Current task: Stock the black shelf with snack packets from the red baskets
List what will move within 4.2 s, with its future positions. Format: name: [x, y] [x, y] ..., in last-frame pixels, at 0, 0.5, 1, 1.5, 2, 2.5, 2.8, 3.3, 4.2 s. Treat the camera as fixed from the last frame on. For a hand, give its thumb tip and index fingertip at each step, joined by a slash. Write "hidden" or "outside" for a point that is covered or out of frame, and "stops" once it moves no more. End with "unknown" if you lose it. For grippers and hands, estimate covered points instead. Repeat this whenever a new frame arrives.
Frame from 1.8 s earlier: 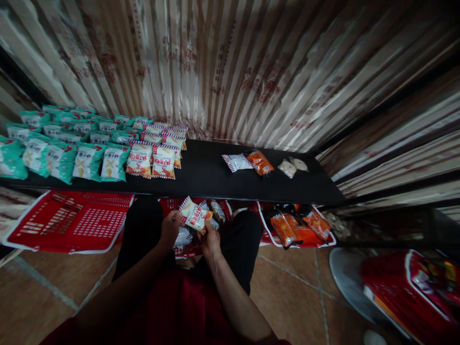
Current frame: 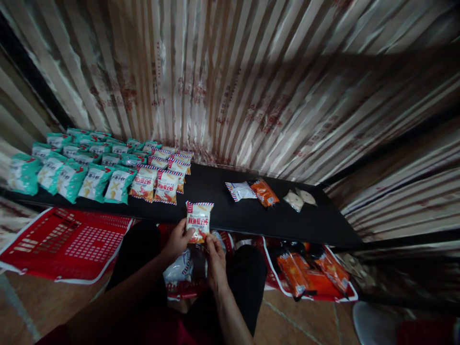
white and orange snack packet with striped edges: [198, 221] [203, 212] [207, 199] [209, 190] [210, 179] [210, 168] [208, 164] [205, 162] [204, 162]
left hand: [195, 230]/[194, 222] [196, 221]/[197, 211] [198, 206]/[196, 199] [198, 199]/[198, 193] [199, 193]/[200, 183] [201, 188]/[204, 177] stops
right hand: [205, 239]/[204, 236] [209, 222]/[209, 216] [210, 206]/[208, 207] [211, 197]/[210, 198] [211, 187]/[211, 187] [211, 176]/[210, 178] [209, 173]/[209, 174] [207, 170]/[207, 170] [208, 173]/[211, 172]

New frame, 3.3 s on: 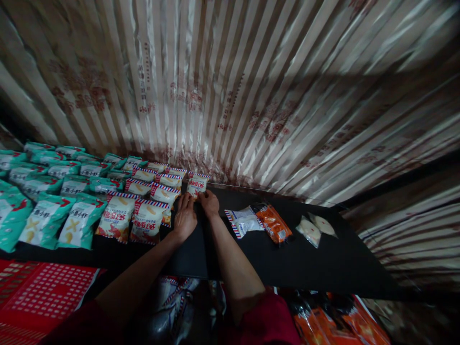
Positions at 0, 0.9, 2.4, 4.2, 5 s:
white and orange snack packet with striped edges: [197, 185] [196, 186] [190, 195] stops
left hand: [191, 212]/[194, 198] [192, 215]/[196, 202] [181, 322]/[191, 314] unknown
right hand: [201, 193]/[201, 192] [202, 198]/[206, 195] [196, 311]/[187, 298] [188, 318]/[184, 316] [191, 314]/[199, 302]

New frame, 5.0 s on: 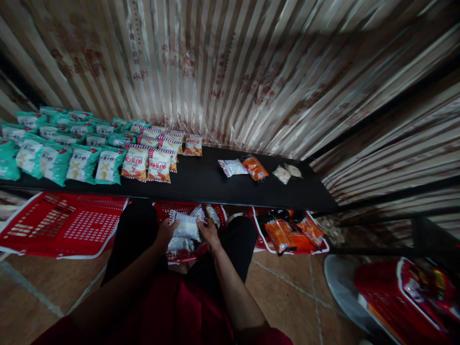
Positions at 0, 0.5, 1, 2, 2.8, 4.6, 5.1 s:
left hand: [179, 221]/[177, 223] [180, 219]/[179, 222] [185, 223]/[182, 225] [183, 230]/[176, 217] [191, 245]/[192, 225] unknown
right hand: [199, 221]/[203, 218] [197, 221]/[199, 222] [200, 219]/[202, 221] [199, 222]/[202, 222] [199, 218]/[202, 220] [191, 229]/[197, 234] [189, 229]/[196, 232]

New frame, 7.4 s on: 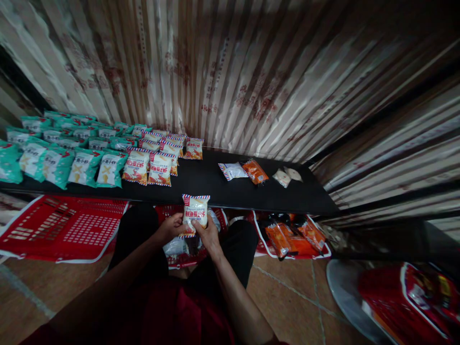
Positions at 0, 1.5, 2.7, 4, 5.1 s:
white and orange snack packet with striped edges: [195, 214] [200, 175] [195, 152] [194, 155] [193, 156]
left hand: [191, 228]/[189, 219] [192, 183]/[191, 178] [192, 174]/[193, 163] [194, 180]/[197, 171] [183, 233]/[187, 230]
right hand: [194, 221]/[198, 218] [203, 182]/[202, 180] [198, 160]/[198, 158] [201, 168]/[205, 164] [191, 230]/[189, 226]

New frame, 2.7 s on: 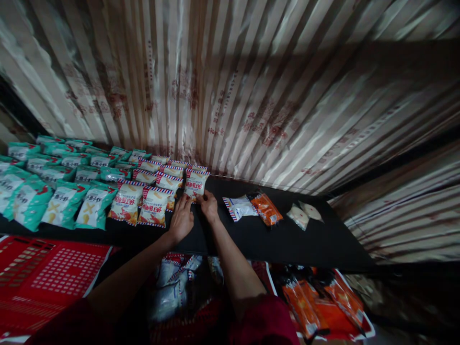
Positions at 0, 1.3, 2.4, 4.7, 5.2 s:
left hand: [190, 213]/[192, 199] [191, 221]/[195, 209] [173, 295]/[179, 287] [169, 287]/[168, 278] [171, 293]/[168, 299]
right hand: [198, 195]/[198, 191] [201, 205]/[206, 199] [185, 290]/[182, 281] [202, 279]/[198, 279] [203, 280]/[199, 282]

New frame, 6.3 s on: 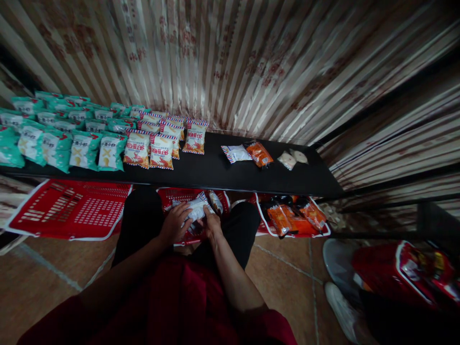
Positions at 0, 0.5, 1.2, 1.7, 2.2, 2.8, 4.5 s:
white and orange snack packet with striped edges: [196, 209] [195, 211] [192, 215] [190, 212] [192, 205] [195, 200] [194, 177]
left hand: [190, 220]/[193, 212] [186, 225]/[193, 213] [185, 214]/[191, 208] [188, 207]/[192, 205] [188, 201]/[189, 197] [192, 197]/[191, 193] unknown
right hand: [204, 205]/[205, 211] [204, 206]/[203, 212] [203, 208]/[206, 203] [191, 216]/[193, 206] [198, 208]/[197, 205] [204, 198]/[198, 204] [197, 182]/[197, 182]

